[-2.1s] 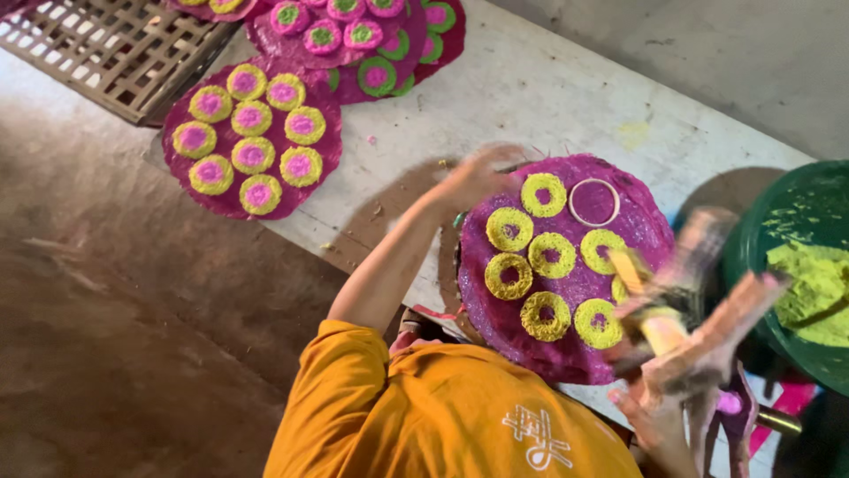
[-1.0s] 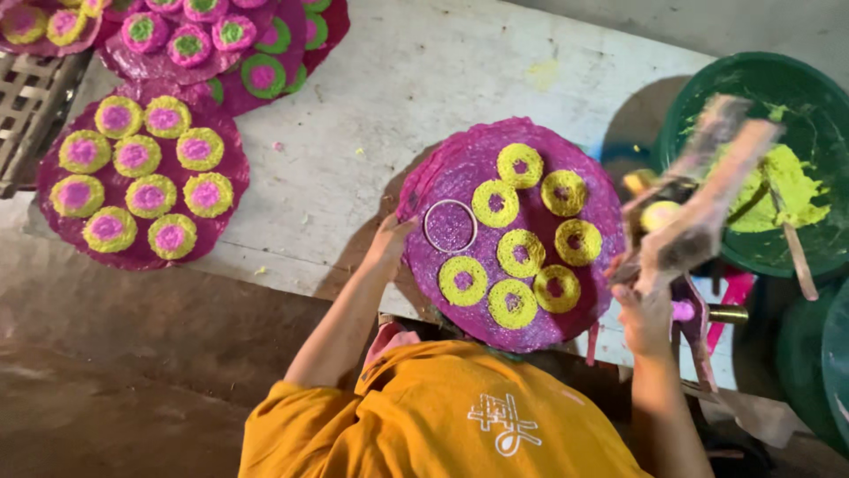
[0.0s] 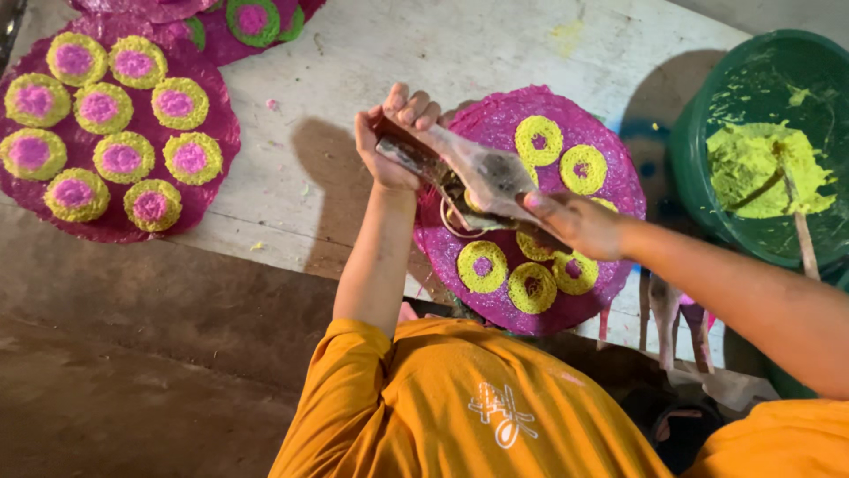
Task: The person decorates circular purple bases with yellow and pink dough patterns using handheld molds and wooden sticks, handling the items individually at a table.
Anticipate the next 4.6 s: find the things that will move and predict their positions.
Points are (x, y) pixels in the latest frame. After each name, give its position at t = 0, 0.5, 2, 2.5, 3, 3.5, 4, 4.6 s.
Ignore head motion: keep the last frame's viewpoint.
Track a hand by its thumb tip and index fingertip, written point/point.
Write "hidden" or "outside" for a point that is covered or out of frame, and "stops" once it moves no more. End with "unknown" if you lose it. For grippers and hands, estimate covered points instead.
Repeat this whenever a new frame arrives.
wooden press with yellow dough: (480, 179) (487, 169) (481, 7) (397, 13) (413, 39) stops
wooden press with pink dough: (677, 305) (677, 305) (677, 305) (677, 305) (688, 277) (573, 270) (531, 235) (518, 225)
thin white ring mold: (463, 215) (463, 215) (343, 208) (344, 218) stops
left hand: (363, 111)/(392, 113) (383, 88)/(411, 101) (361, 238)/(328, 164) (355, 240)/(321, 178) (414, 171)/(407, 127) (492, 136)/(567, 141) (431, 126)/(468, 121) (428, 108)/(462, 102)
right hand: (530, 196)/(527, 214) (534, 191)/(528, 208) (455, 70)/(473, 76) (382, 80)/(415, 28) (665, 313)/(728, 303) (622, 335)/(559, 317) (577, 269)/(556, 309) (565, 260)/(535, 286)

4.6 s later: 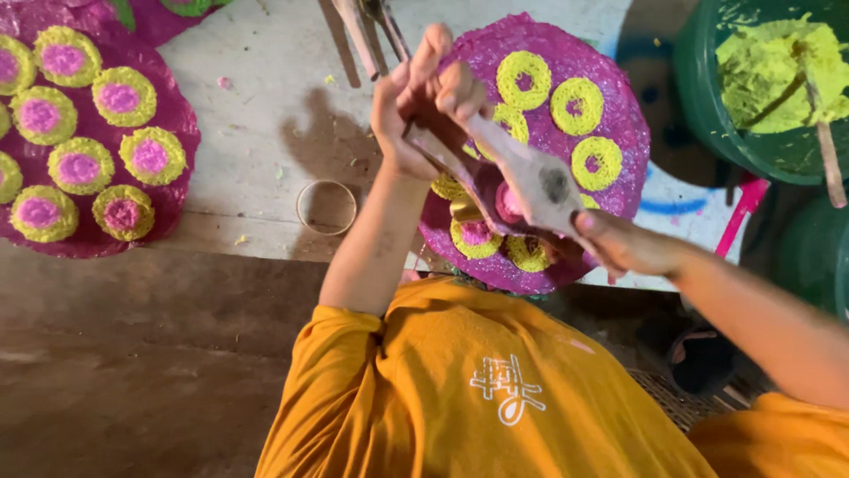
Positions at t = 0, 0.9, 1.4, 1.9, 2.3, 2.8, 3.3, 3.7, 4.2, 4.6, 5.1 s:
wooden press with pink dough: (523, 190) (510, 142) (566, 106) (564, 92) (581, 89) (627, 145) (614, 150) (615, 145) (626, 170) (595, 189) (589, 185)
left hand: (401, 71)/(440, 56) (378, 12)/outside outside outside (496, 110)/(500, 78) (510, 23)/(569, 23) (510, 43)/(528, 74) (506, 58)/(548, 99) (553, 135)/(557, 88) (493, 76)/(515, 113) (475, 86)/(522, 99)
right hand: (578, 214)/(549, 243) (574, 171)/(525, 185) (613, 139)/(598, 184) (604, 130)/(587, 166) (620, 129)/(587, 159) (660, 167)/(628, 217) (632, 173)/(627, 220) (647, 179)/(613, 206) (656, 201)/(614, 245) (612, 215)/(606, 251) (618, 211)/(603, 239)

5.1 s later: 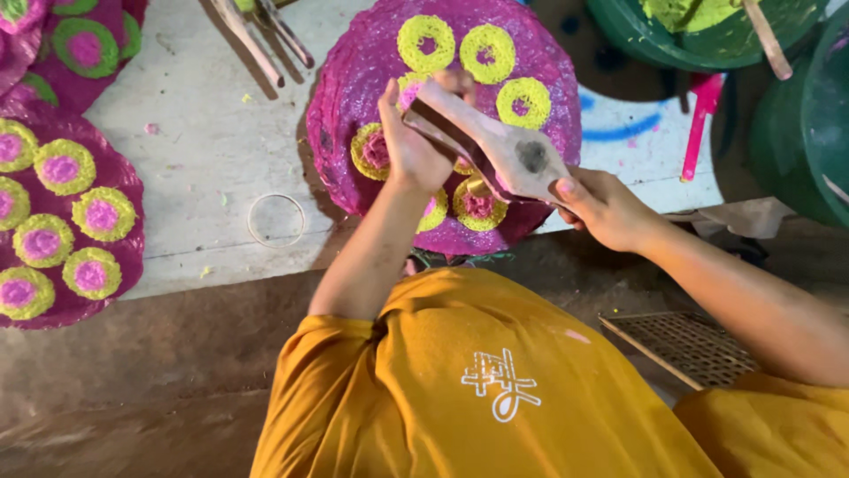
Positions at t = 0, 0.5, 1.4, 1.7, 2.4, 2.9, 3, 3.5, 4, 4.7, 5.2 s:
wooden press with pink dough: (512, 162) (563, 145) (564, 126) (570, 129) (564, 86) (569, 71) (567, 64) (587, 44) (531, 42) (515, 5) outside
left hand: (392, 93)/(439, 93) (481, 203)/(482, 142) (495, 44)/(501, 64) (494, 111)/(495, 109) outside/(504, 15) outside/(501, 13) outside (508, 110)/(503, 56) outside outside (472, 40)/outside
right hand: (561, 178)/(561, 208) (620, 176)/(589, 203) (607, 145)/(601, 173) (627, 154)/(605, 183) (613, 94)/(607, 140) (611, 80)/(599, 97) (610, 79)/(598, 105) (635, 72)/(609, 105) (584, 50)/(573, 94) (561, 16)/(556, 35) (605, 3)/(582, 41)

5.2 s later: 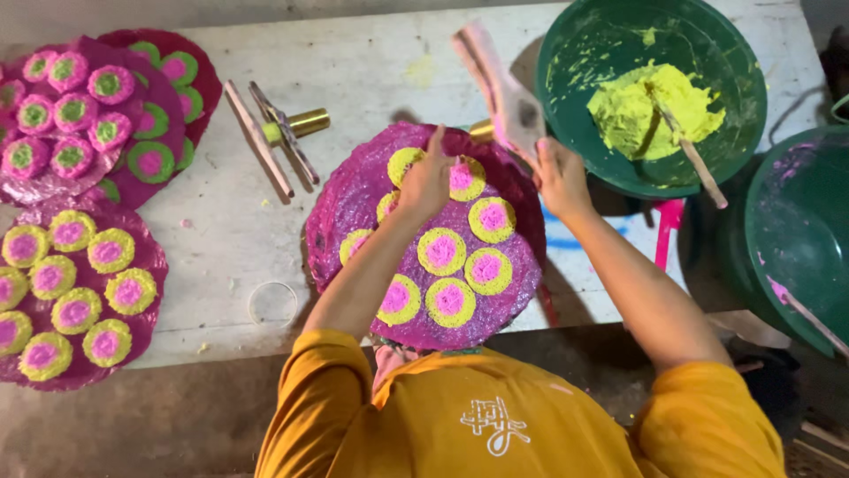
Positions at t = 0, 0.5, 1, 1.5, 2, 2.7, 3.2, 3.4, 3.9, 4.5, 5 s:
wooden press with pink dough: (515, 117) (483, 206) (530, 453) (500, 332) (554, 317) (663, 231) (698, 220) (682, 226) (693, 203) (790, 262) (776, 261)
wooden stick with pink dough: (812, 320) (812, 320) (812, 320) (812, 320) (812, 320) (800, 354) (823, 332) (791, 335) outside outside outside
left hand: (449, 162)/(441, 123) (472, 271)/(492, 243) (517, 453)/(530, 407) (427, 325)/(458, 316) (510, 360)/(521, 349) (660, 281)/(670, 267) (717, 262)/(722, 245) (712, 260)/(713, 256) (714, 242)/(714, 231) (804, 285)/(810, 235) (787, 271)/(789, 221)
right hand: (544, 140)/(534, 165) (548, 269)/(566, 235) (617, 472)/(604, 427) (670, 286)/(680, 283) (718, 412)/(706, 435) (808, 350)/(831, 328) outside (838, 368)/(817, 345) outside outside outside

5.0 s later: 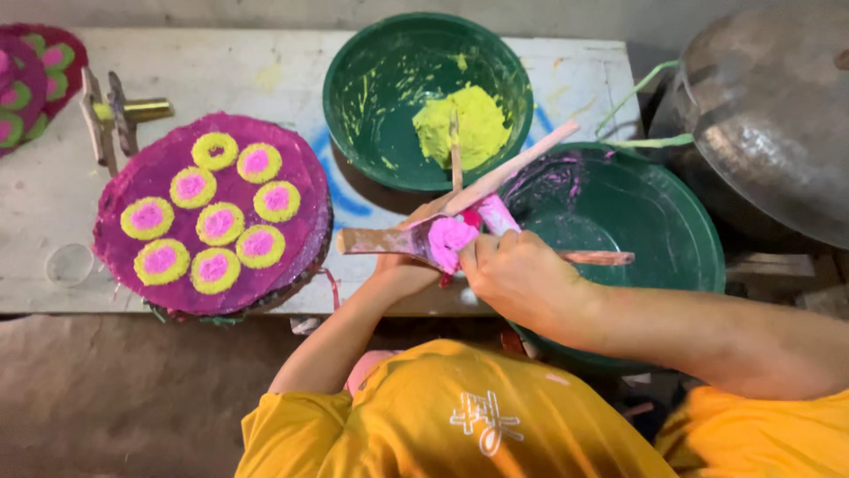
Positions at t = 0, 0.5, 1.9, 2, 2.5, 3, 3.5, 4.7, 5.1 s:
wooden press with pink dough: (451, 232) (432, 215) (275, 170) (275, 196) (23, 299) outside (19, 110) (144, 111) (331, 256)
round purple sheet with yellow dough rings: (214, 214) (214, 214) (214, 214) (214, 214) (214, 214) (214, 214) (214, 214) (214, 214) (196, 220)
wooden stick with pink dough: (557, 255) (550, 250) (583, 274) (545, 293) (529, 296) stops
left hand: (459, 241)/(458, 200) (444, 227)/(427, 173) (321, 205)/(316, 188) (322, 237)/(327, 224) (213, 325)/(226, 297) (157, 322)/(153, 296) outside/(56, 47) outside/(71, 85) (54, 249)/(57, 234)
right hand: (494, 268)/(492, 255) (483, 251)/(483, 244) (586, 284)/(596, 282) (547, 287)/(561, 274) (218, 252)/(227, 195) (56, 317)/(38, 278) (246, 152)/(250, 203) (263, 159)/(266, 190) (369, 308)/(395, 278)

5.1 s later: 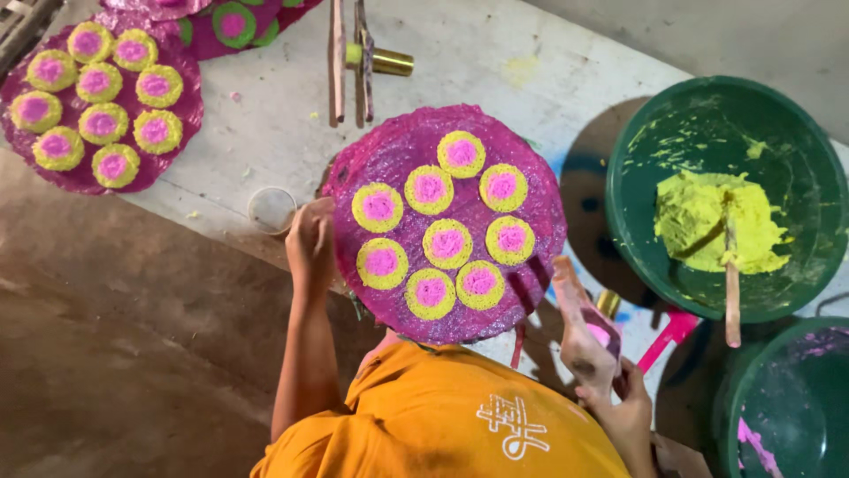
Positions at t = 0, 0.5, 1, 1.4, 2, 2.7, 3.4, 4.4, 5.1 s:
wooden press with yellow dough: (353, 56) (353, 56) (353, 56) (353, 56) (353, 56) (353, 56) (408, 28) (414, 221) (402, 205)
wooden press with pink dough: (593, 343) (613, 319) (589, 319) stops
thin white ring mold: (272, 208) (272, 208) (272, 208) (272, 208) (272, 208) (298, 208) (291, 224) (384, 228) (384, 228)
round purple sheet with yellow dough rings: (444, 226) (457, 238) (461, 232) (440, 210) (214, 140) (212, 131) stops
left hand: (326, 216)/(329, 199) (358, 200)/(355, 182) (368, 204)/(362, 197) (332, 173)/(328, 160) (117, 126)/(113, 121) (308, 231)/(314, 221) (289, 253)/(292, 245) (316, 133)/(373, 142) (335, 143)/(357, 161)
right hand: (582, 389)/(608, 361) (591, 332)/(653, 323) (558, 220)/(570, 217) (555, 177)/(561, 182) (296, 84)/(302, 79) (385, 151)/(392, 130) (408, 77)/(436, 73) (497, 255)/(483, 293) (451, 224)/(471, 255)

